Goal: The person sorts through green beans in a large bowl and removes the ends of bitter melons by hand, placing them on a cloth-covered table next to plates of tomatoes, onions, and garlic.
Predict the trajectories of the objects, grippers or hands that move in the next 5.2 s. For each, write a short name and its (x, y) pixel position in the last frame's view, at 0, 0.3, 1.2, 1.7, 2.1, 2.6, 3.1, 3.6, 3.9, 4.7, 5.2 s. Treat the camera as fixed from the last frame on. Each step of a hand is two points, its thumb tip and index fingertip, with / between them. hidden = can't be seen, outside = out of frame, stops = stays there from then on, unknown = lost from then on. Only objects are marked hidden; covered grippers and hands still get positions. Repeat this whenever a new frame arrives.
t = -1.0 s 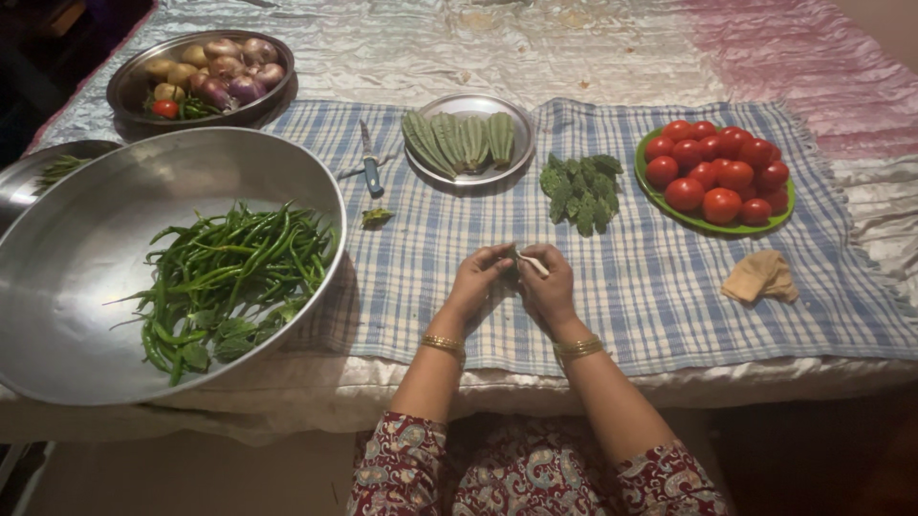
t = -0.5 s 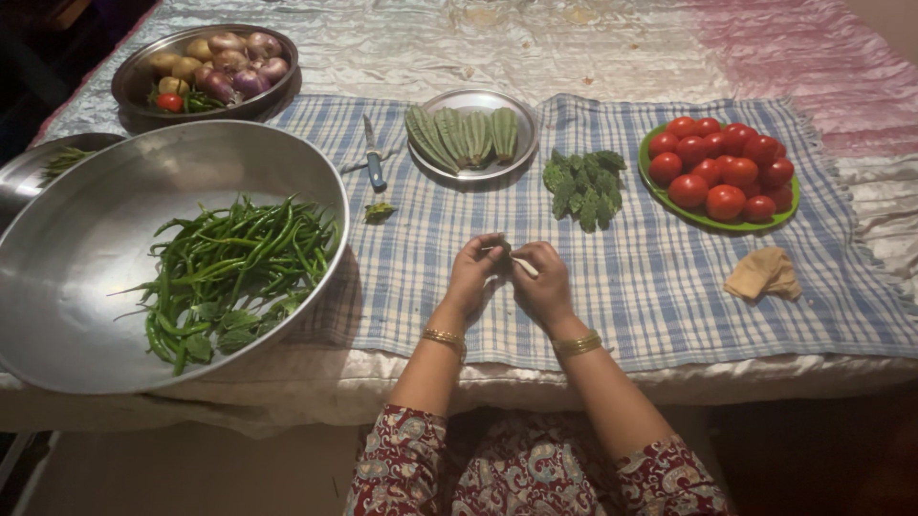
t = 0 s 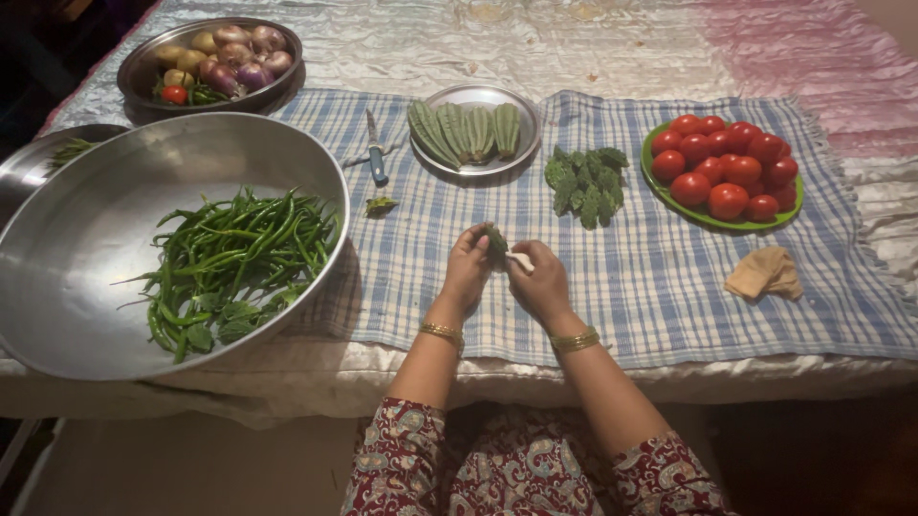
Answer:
small green bitter melon: (495, 244) (503, 252) (496, 249) (495, 247) (504, 261) (490, 248) (502, 254) (491, 253) (483, 248) (497, 262) (487, 248)
left hand: (486, 236)/(491, 224) (495, 243)/(506, 232) (494, 240)/(501, 230) (483, 237)/(496, 226) (500, 248)/(512, 238) (481, 237)/(492, 227) (498, 246)/(505, 233) (490, 241)/(498, 229) (470, 232)/(479, 219) (499, 248)/(509, 240) (475, 236)/(486, 224)
right hand: (510, 260)/(515, 251) (518, 251)/(519, 251) (506, 260)/(509, 257) (512, 255)/(513, 253) (517, 249)/(518, 248) (498, 265)/(505, 259) (516, 251)/(519, 251) (498, 265)/(503, 261) (500, 269)/(503, 264) (507, 258)/(510, 253) (500, 267)/(502, 265)

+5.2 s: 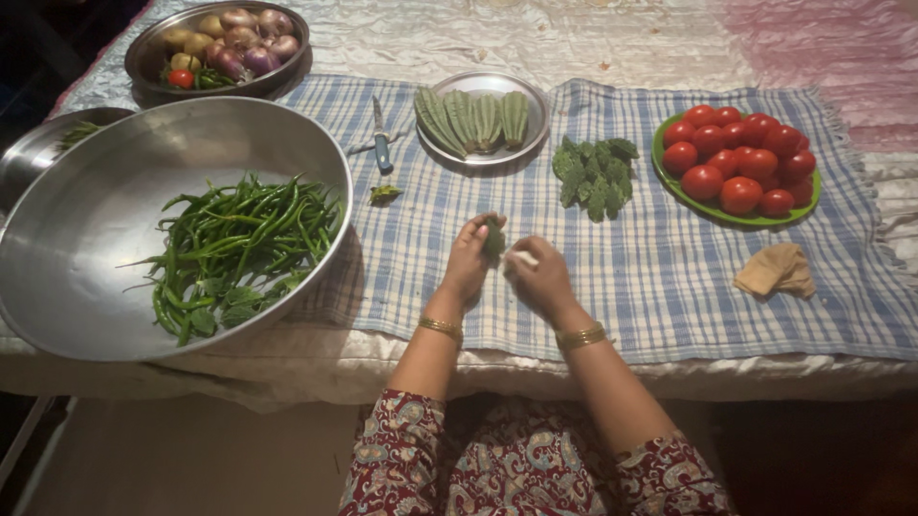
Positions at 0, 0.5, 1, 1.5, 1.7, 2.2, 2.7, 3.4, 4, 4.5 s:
small green bitter melon: (493, 239) (503, 252) (494, 241) (514, 253) (507, 250) (490, 245) (504, 236) (578, 207) (633, 197) (635, 201)
small white wiping cloth: (522, 258) (525, 255) (518, 259) (536, 247) (525, 254) (519, 262) (530, 257) (569, 245) (631, 222) (628, 225)
left hand: (482, 227)/(494, 215) (502, 237)/(517, 230) (482, 226)/(496, 215) (517, 250)/(531, 238) (509, 238)/(522, 229) (480, 228)/(490, 218) (504, 240)/(508, 221) (505, 235)/(508, 230) (500, 235)/(506, 232) (497, 234)/(504, 230)
right hand: (506, 259)/(509, 257) (509, 253)/(514, 248) (500, 262)/(504, 260) (528, 242)/(527, 239) (506, 253)/(509, 251) (502, 264)/(505, 257) (512, 252)/(511, 248) (586, 228)/(573, 232) (639, 208)/(638, 216) (625, 217)/(646, 211)

